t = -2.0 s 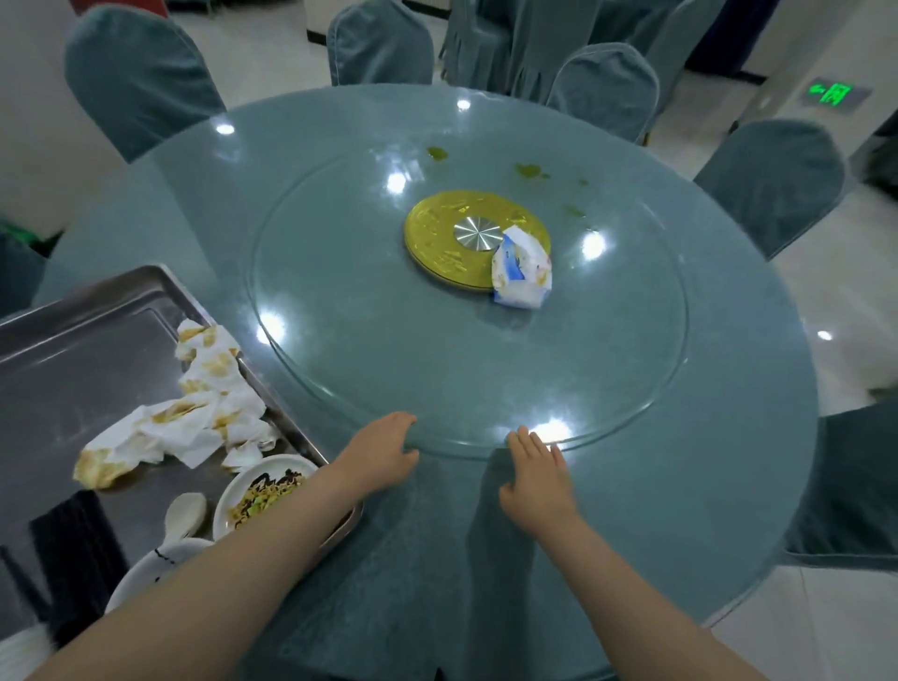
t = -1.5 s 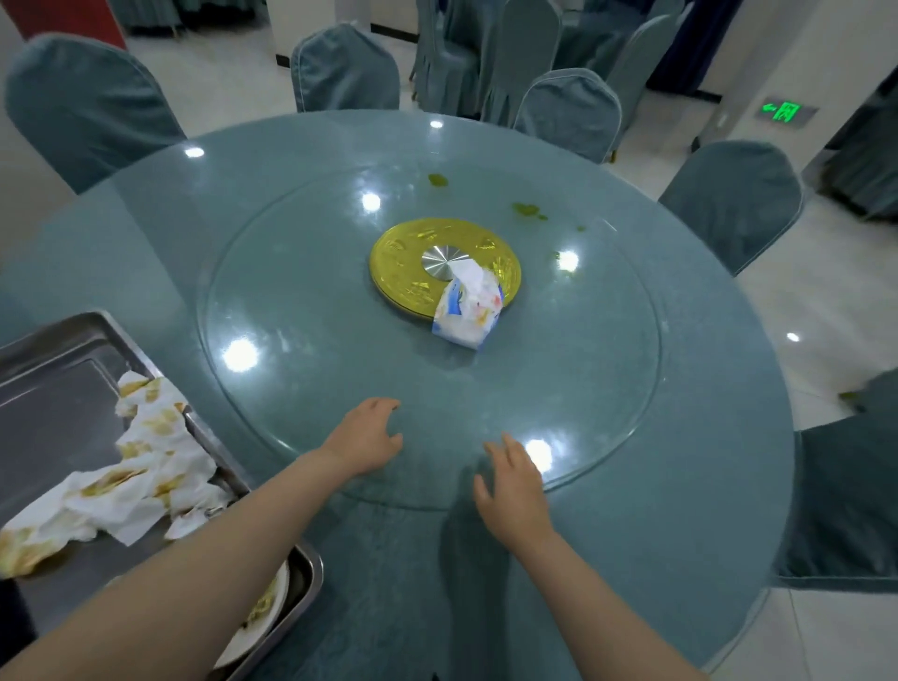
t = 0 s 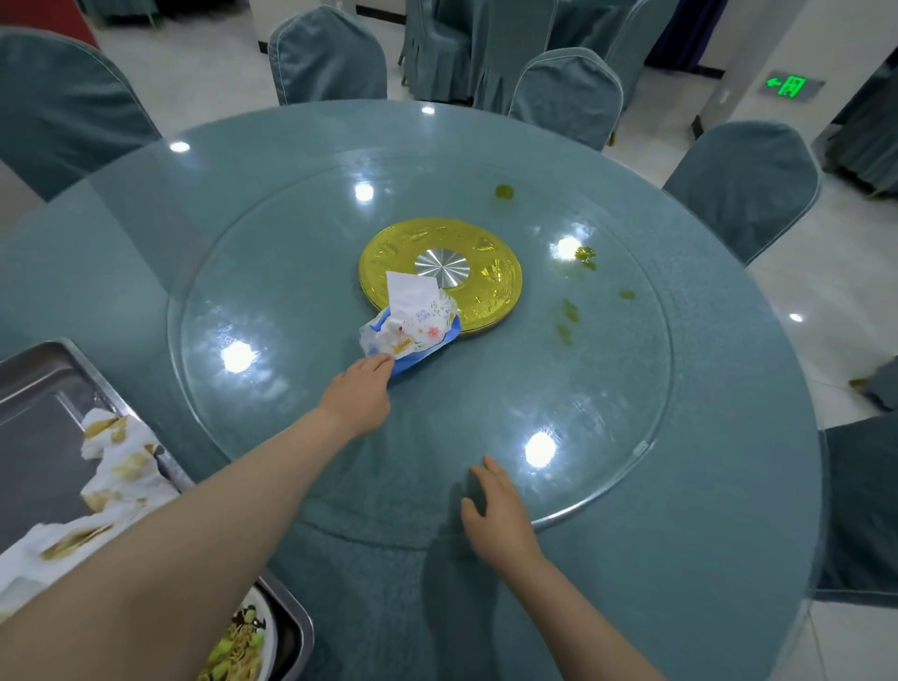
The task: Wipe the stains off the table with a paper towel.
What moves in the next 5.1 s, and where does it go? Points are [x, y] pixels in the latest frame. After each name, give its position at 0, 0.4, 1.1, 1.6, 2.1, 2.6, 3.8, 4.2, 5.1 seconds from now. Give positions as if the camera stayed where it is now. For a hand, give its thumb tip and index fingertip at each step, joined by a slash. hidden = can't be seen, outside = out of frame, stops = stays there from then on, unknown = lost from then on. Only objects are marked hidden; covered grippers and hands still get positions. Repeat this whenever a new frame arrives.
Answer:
blue and white tissue pack: [411, 330] [400, 392] [391, 459] [409, 444] [401, 443] [407, 441] [227, 287] stops
white paper towel: [411, 295] [411, 295] [396, 400] [407, 386] [407, 421] [410, 424] [497, 429] [488, 449] [443, 504]
left hand: [377, 393]/[388, 363] [359, 466]/[369, 413] [342, 508]/[357, 473] [388, 472]/[363, 421] [383, 472]/[362, 423] [383, 475]/[367, 426] [425, 562]/[440, 507] [385, 566]/[395, 506] [403, 507]/[420, 484]
right hand: [468, 497]/[472, 464] [474, 471]/[467, 446] [417, 410]/[411, 383] [423, 365]/[420, 366] [444, 440]/[440, 445] [426, 403]/[392, 372] [531, 430]/[531, 432] [520, 448]/[519, 451] [446, 500]/[442, 506]

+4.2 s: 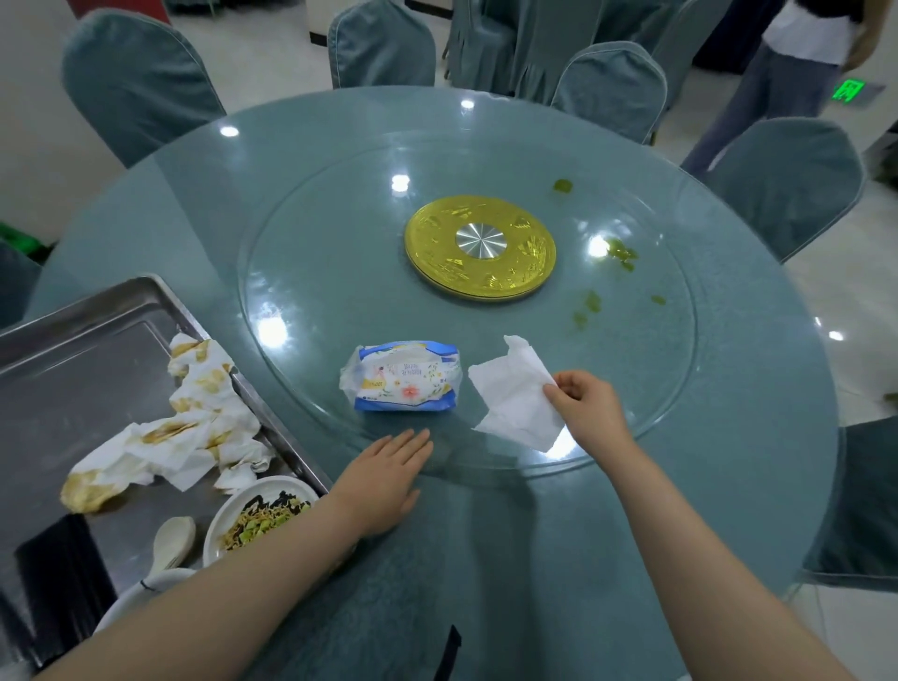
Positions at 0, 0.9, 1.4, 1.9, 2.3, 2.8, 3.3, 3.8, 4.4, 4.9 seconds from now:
white paper towel: [516, 395] [473, 437] [466, 400] [501, 288] [497, 304] [475, 310] [440, 330] [420, 385] [450, 397] [422, 429]
left hand: [420, 484]/[431, 436] [442, 426]/[457, 410] [442, 399]/[426, 366] [394, 387]/[378, 364] [371, 378]/[356, 354] [373, 379]/[357, 357] [374, 378]/[358, 356] stops
right hand: [548, 387]/[547, 389] [480, 423]/[475, 430] [492, 388]/[477, 377] [532, 285]/[516, 268] [508, 301]/[508, 282] [469, 320]/[471, 312] [443, 344]/[434, 334] [432, 404]/[417, 395] [462, 380]/[457, 377] [455, 422]/[437, 422]

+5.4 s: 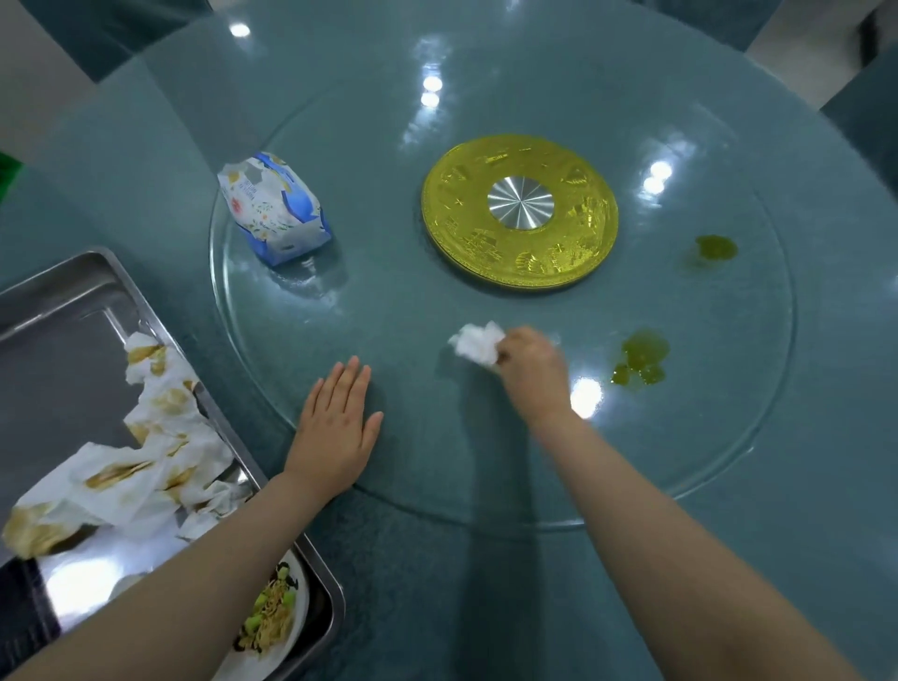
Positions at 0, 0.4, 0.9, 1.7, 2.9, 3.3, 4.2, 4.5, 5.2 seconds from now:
white paper towel: [478, 344] [501, 306] [408, 434] [402, 428] [569, 414] [532, 467] [543, 473] [531, 493] [549, 496]
left hand: [376, 411]/[360, 370] [371, 407]/[356, 366] [372, 408]/[359, 371] [369, 412]/[365, 369] [440, 498]/[443, 449] [432, 489]/[432, 433] [446, 491]/[454, 430] [506, 528]/[527, 469] [528, 518]/[569, 510]
right hand: [507, 367]/[504, 369] [526, 320]/[520, 316] [447, 451]/[435, 447] [439, 445]/[427, 440] [584, 440]/[590, 404] [532, 527]/[550, 462] [593, 526]/[558, 502] [574, 532]/[551, 508] [544, 501]/[550, 496]

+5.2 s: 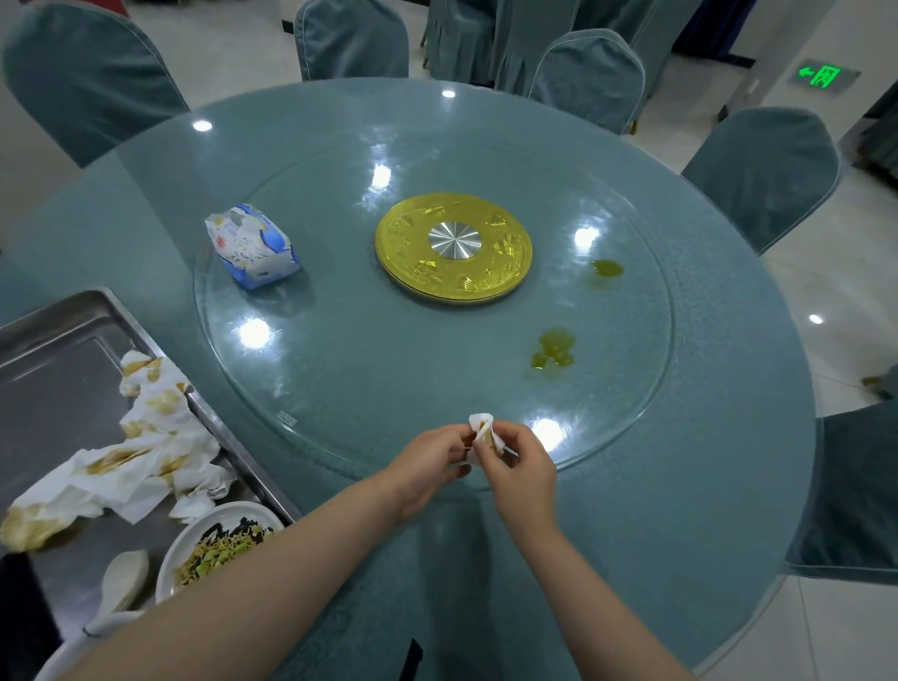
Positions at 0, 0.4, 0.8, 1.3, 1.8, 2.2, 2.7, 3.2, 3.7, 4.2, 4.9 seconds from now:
white paper towel: [484, 431] [507, 424] [502, 423] [487, 382] [488, 382] [496, 419] [508, 451] [294, 440] [144, 457] outside outside
left hand: [469, 448]/[500, 441] [420, 466]/[422, 420] [407, 470]/[417, 422] [395, 466]/[410, 420] [389, 467]/[404, 420] [380, 467]/[402, 421] [314, 495]/[327, 439] [125, 544]/[116, 481] outside [49, 594]/[35, 522] [254, 528]/[260, 463]
right hand: [481, 437]/[485, 432] [517, 442]/[508, 439] [513, 437]/[504, 432] [494, 396]/[489, 397] [497, 397]/[491, 397] [505, 439]/[500, 439] [505, 467]/[503, 466] [257, 460]/[251, 463] [16, 463]/[12, 416] [169, 468]/[171, 431] [382, 507]/[377, 467]

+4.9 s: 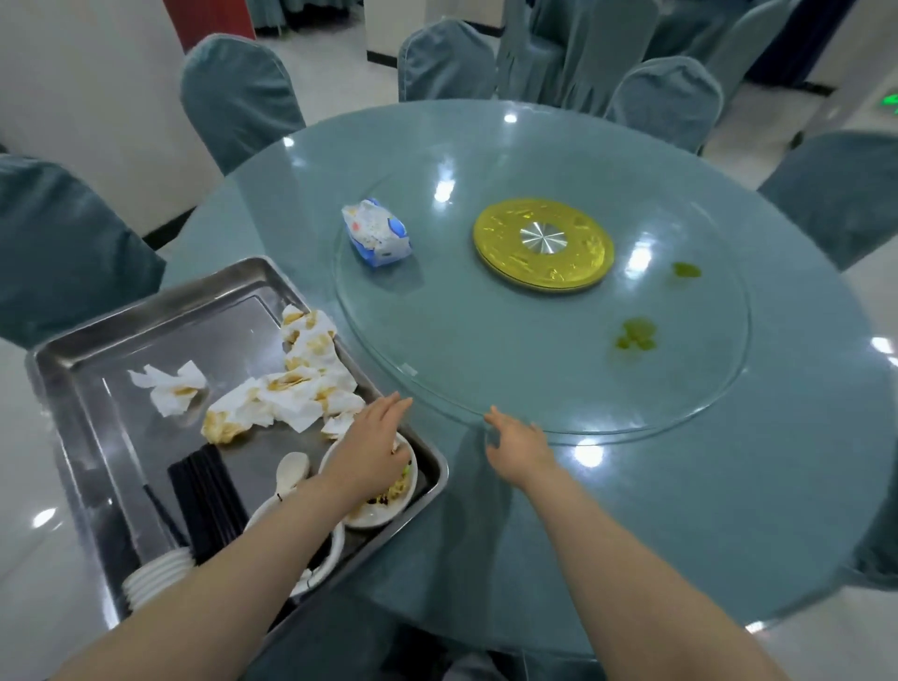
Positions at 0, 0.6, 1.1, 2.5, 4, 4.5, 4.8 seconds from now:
glass turntable with gold center: [543, 251] [549, 251] [555, 250] [574, 238] stops
blue and white tissue pack: [376, 233] [376, 233] [376, 233] [502, 365] [533, 357] [551, 357] [553, 352]
white paper towel: hidden hidden hidden hidden [531, 357] [548, 332] [572, 339]
left hand: [404, 437]/[407, 389] [479, 424]/[482, 378] [480, 414]/[480, 369] [490, 407]/[496, 384] [505, 405]/[514, 380] stops
right hand: [493, 442]/[486, 413] [581, 446]/[576, 418] [587, 450]/[578, 412] [535, 374]/[525, 365] [552, 354]/[545, 347] [571, 327]/[571, 328] [596, 327]/[599, 326]

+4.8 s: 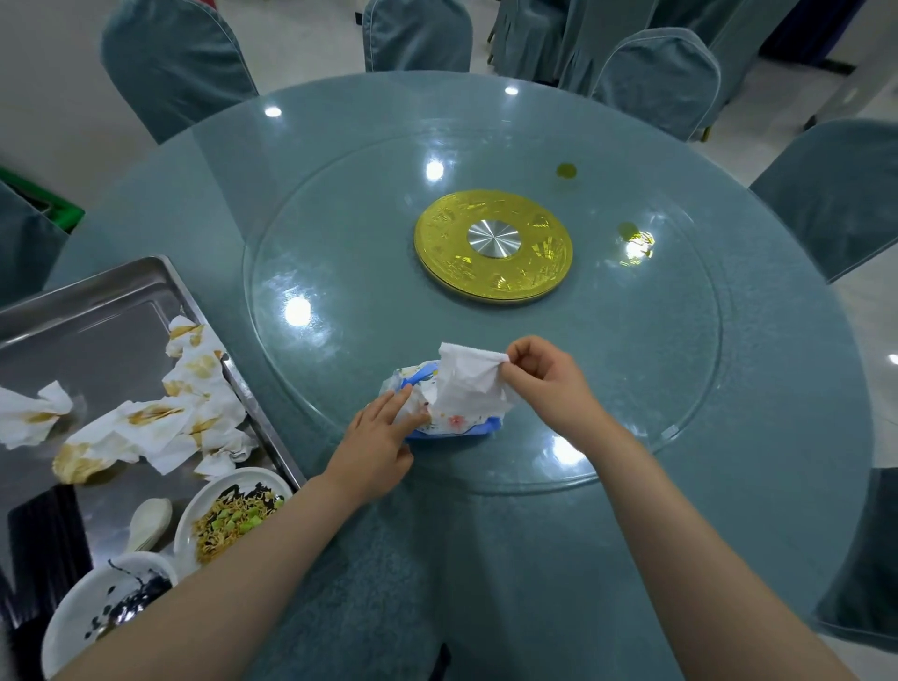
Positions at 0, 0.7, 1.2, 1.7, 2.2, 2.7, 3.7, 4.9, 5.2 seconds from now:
blue and white tissue pack: [438, 403] [343, 176] stops
white paper towel: [471, 382] [503, 397] [509, 410] [477, 422] [459, 441] [486, 442] [578, 353] [535, 344] [521, 347]
left hand: [401, 448]/[424, 413] [365, 448]/[352, 397] [332, 419]/[321, 383] [466, 436]/[460, 412] [452, 432]/[453, 425] [447, 439]/[443, 421] [432, 421]/[416, 382] [400, 402]/[382, 369] [400, 402]/[380, 370]
right hand: [501, 368]/[504, 368] [529, 397]/[519, 390] [530, 410]/[518, 404] [489, 428]/[484, 423] [472, 446]/[477, 442] [498, 439]/[501, 443] [594, 357]/[578, 343] [539, 358]/[535, 343] [530, 364]/[524, 348]

